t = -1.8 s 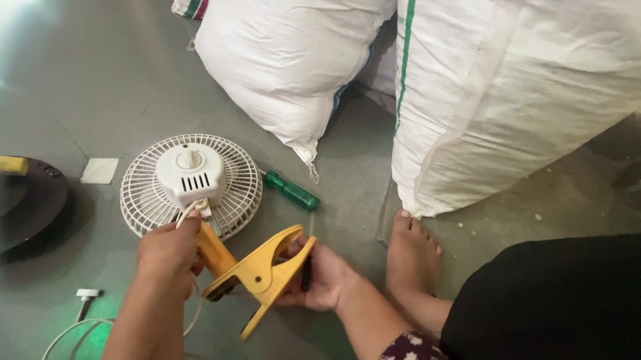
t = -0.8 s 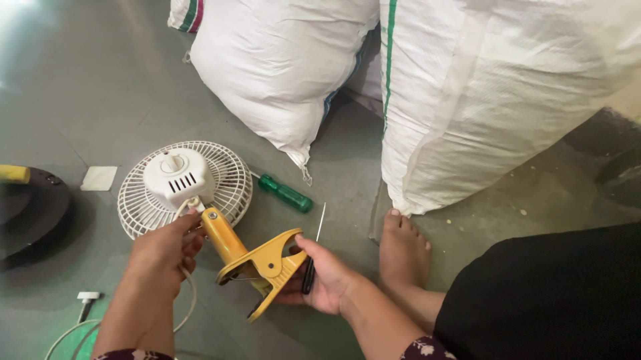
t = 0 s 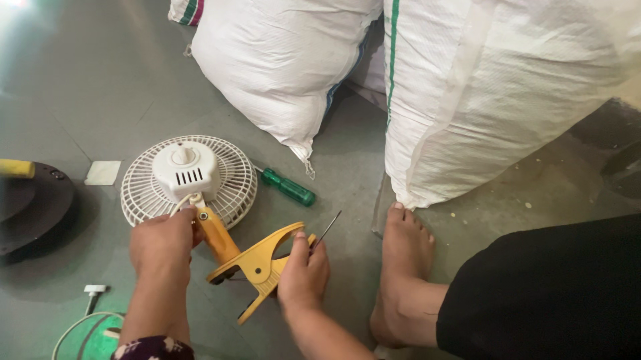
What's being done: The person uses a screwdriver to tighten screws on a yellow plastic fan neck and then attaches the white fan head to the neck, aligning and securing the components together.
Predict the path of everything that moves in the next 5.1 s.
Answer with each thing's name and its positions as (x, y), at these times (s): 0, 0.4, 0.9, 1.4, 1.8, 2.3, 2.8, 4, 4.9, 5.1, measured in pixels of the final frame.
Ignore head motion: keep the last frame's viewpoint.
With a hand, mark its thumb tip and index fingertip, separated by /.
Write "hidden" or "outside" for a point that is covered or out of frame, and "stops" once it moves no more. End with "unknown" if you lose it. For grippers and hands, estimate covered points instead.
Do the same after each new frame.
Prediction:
white fan head with cord: (188, 178) (184, 167) (183, 164) (184, 162) (185, 170) (186, 166) (192, 166) (198, 167) (189, 163) (189, 158)
yellow fan neck with clamp: (250, 265) (244, 236) (234, 217) (218, 220) (212, 232) (252, 230) (257, 242) (263, 245) (248, 240) (241, 235)
thin black-handled screwdriver: (322, 237) (293, 242) (238, 252) (213, 262) (192, 273) (321, 189) (331, 216) (336, 223) (320, 216) (315, 217)
left hand: (192, 210)/(192, 227) (189, 197)/(191, 201) (192, 183)/(188, 199) (198, 182)/(191, 194) (203, 189)/(197, 196) (193, 191)/(193, 201) (194, 191)/(197, 195) (205, 190)/(202, 199) (197, 173)/(182, 198) (191, 178)/(184, 186)
right hand: (301, 233)/(299, 237) (267, 210)/(292, 201) (218, 239)/(254, 210) (200, 252)/(232, 224) (193, 263)/(221, 234) (298, 187)/(297, 192) (308, 215)/(301, 221) (315, 219)/(305, 222) (299, 211)/(292, 211) (295, 207)/(287, 210)

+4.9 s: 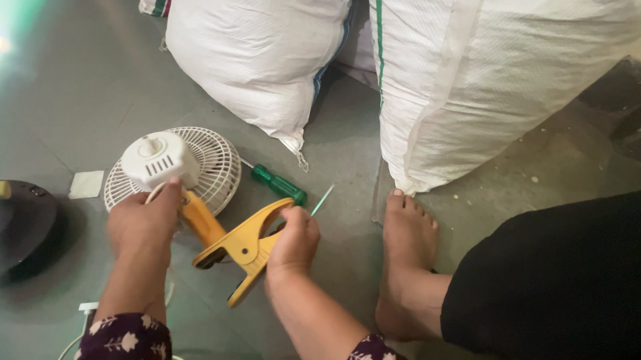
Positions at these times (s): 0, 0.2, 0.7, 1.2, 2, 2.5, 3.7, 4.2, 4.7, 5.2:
white fan head with cord: (168, 168) (167, 162) (171, 171) (169, 169) (171, 179) (165, 182) (165, 182) (168, 181) (169, 184) (147, 184)
yellow fan neck with clamp: (238, 245) (231, 240) (213, 259) (228, 255) (254, 219) (268, 224) (271, 192) (270, 197) (273, 195) (236, 188)
thin black-handled screwdriver: (314, 213) (308, 214) (284, 218) (304, 227) (320, 186) (330, 190) (318, 137) (316, 150) (305, 149) (291, 149)
left hand: (177, 178)/(165, 205) (171, 184)/(165, 193) (158, 219)/(145, 206) (161, 204)/(168, 217) (176, 144)/(109, 125) (168, 139)/(124, 163) (162, 138)/(122, 159) (160, 136)/(119, 162) (161, 145)/(117, 164) (114, 148)/(98, 175)
right hand: (290, 209)/(283, 210) (285, 206)/(278, 210) (260, 220)/(257, 224) (281, 221)/(277, 230) (297, 187)/(294, 191) (309, 189)/(304, 199) (297, 143)/(304, 157) (295, 155)/(299, 167) (293, 155)/(291, 167) (266, 160)/(272, 160)

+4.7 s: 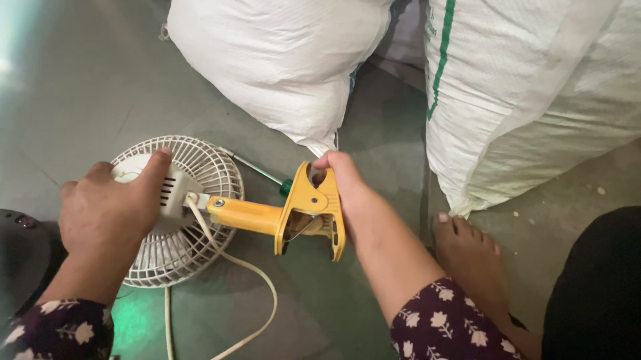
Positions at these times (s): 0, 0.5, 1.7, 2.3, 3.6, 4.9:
white fan head with cord: (172, 204) (145, 206) (72, 235) (14, 295) (44, 262) (49, 253)
yellow fan neck with clamp: (295, 213) (262, 225) (190, 246) (182, 270) (240, 271) (226, 289)
thin black-handled screwdriver: (342, 164) (333, 171) (275, 221) (254, 216) (289, 175) (269, 180)
left hand: (160, 158)/(107, 181) (101, 165)/(83, 196) outside/(4, 255) outside/(91, 309) (106, 284)/(113, 286) (111, 273)/(118, 274)
right hand: (319, 164)/(317, 179) (300, 187)/(308, 187) (248, 225)/(208, 223) (234, 228)/(194, 239) (268, 197)/(270, 210) (243, 194)/(245, 210)

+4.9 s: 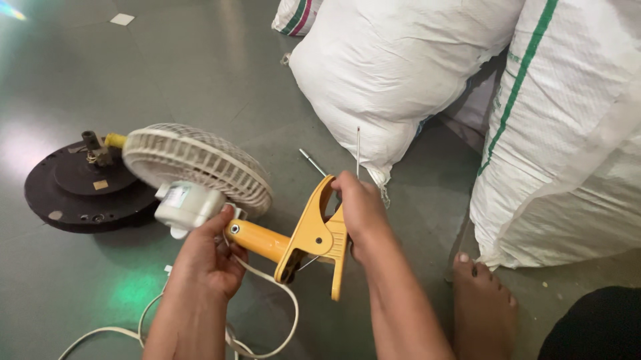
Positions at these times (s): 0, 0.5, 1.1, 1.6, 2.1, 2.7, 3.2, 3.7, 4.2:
white fan head with cord: (196, 180) (197, 179) (192, 176) (190, 174) (195, 169) (238, 151) (236, 158) (224, 174) (204, 181)
yellow fan neck with clamp: (303, 243) (303, 237) (296, 234) (283, 236) (282, 232) (307, 235) (308, 247) (300, 248) (278, 232)
thin black-handled screwdriver: (358, 173) (364, 174) (354, 176) (340, 179) (340, 175) (372, 198) (371, 207) (373, 200) hidden
left hand: (227, 207)/(227, 211) (223, 206)/(224, 208) (190, 209)/(228, 219) (194, 202)/(227, 220) (157, 204)/(212, 217) (223, 147)/(224, 161) (255, 195)/(237, 179) (251, 216)/(227, 209) (166, 264)/(149, 269)
right hand: (338, 178)/(332, 191) (341, 177)/(335, 194) (336, 180)/(327, 195) (322, 185)/(315, 193) (320, 181)/(313, 191) (349, 199)/(350, 210) (359, 203)/(345, 221) (365, 191)/(364, 198) (313, 174)/(316, 177)

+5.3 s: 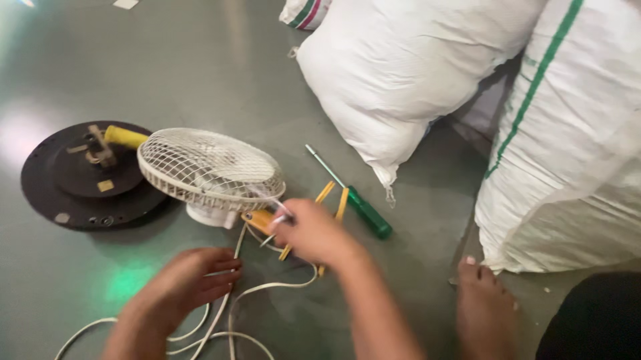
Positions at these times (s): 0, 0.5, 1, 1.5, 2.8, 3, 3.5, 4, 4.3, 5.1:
white fan head with cord: (211, 175) (222, 174) (223, 171) (234, 166) (304, 139) (308, 137) (315, 137) (315, 135) (314, 138) (312, 141)
yellow fan neck with clamp: (290, 230) (298, 219) (291, 216) (287, 262) (348, 210) (348, 201) (352, 198) (354, 191) (353, 195) (349, 195)
thin black-handled screwdriver: (280, 208) (297, 206) (294, 210) (299, 235) (330, 169) (341, 183) (350, 186) (346, 172) (337, 173) (346, 166)
bolt with white knob: (270, 238) (279, 236) (274, 241) (269, 234) (306, 168) (326, 183) (331, 184) (328, 172) (323, 174) (318, 182)
left hand: (222, 250)/(237, 254) (255, 215)/(244, 223) (243, 217)/(248, 215) (230, 209)/(210, 223) (301, 179)/(285, 149) (299, 177)/(264, 146) (302, 187)/(293, 197) (301, 180)/(296, 184) (302, 182)/(294, 185) (300, 178)/(290, 188)
right hand: (265, 229)/(274, 229) (291, 220)/(292, 209) (280, 225)/(278, 226) (277, 226)/(280, 232) (307, 172)/(306, 169) (321, 186)/(318, 185) (331, 181)/(332, 180) (323, 171)/(324, 171) (320, 171)/(318, 180) (323, 173)/(324, 174)

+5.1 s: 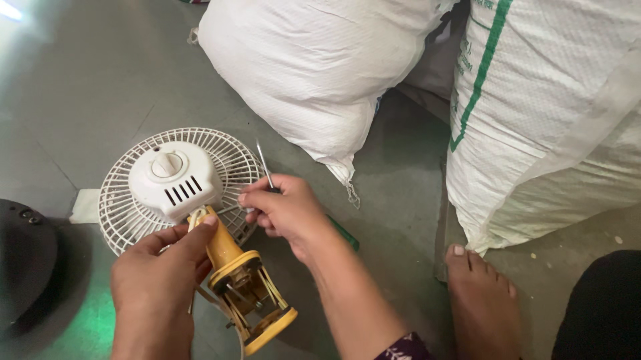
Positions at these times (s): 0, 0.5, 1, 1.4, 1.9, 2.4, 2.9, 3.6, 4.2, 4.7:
white fan head with cord: (177, 187) (174, 185) (174, 184) (174, 184) (176, 185) (176, 187) (172, 177) (46, 256) hidden hidden
yellow fan neck with clamp: (241, 283) (238, 279) (243, 277) (243, 277) (243, 280) (242, 282) (235, 269) (198, 205) hidden hidden
thin black-handled screwdriver: (270, 182) (265, 186) (263, 191) (274, 192) (274, 195) (295, 195) (307, 248) (303, 195) hidden outside
bolt with white knob: (240, 209) (236, 204) (232, 205) (237, 203) (234, 210) (263, 212) (293, 234) (210, 211) hidden hidden
left hand: (206, 218)/(199, 230) (198, 219)/(193, 228) (200, 220)/(194, 226) (200, 223)/(193, 227) (199, 222)/(195, 228) (196, 205)/(181, 227) (220, 195)/(134, 147) (47, 308)/(50, 288) unknown
right hand: (240, 200)/(245, 198) (239, 213)/(231, 202) (236, 198)/(229, 191) (240, 203)/(241, 195) (241, 209)/(239, 198) (269, 201)/(253, 201) (303, 226)/(292, 225) (236, 203)/(207, 191) unknown

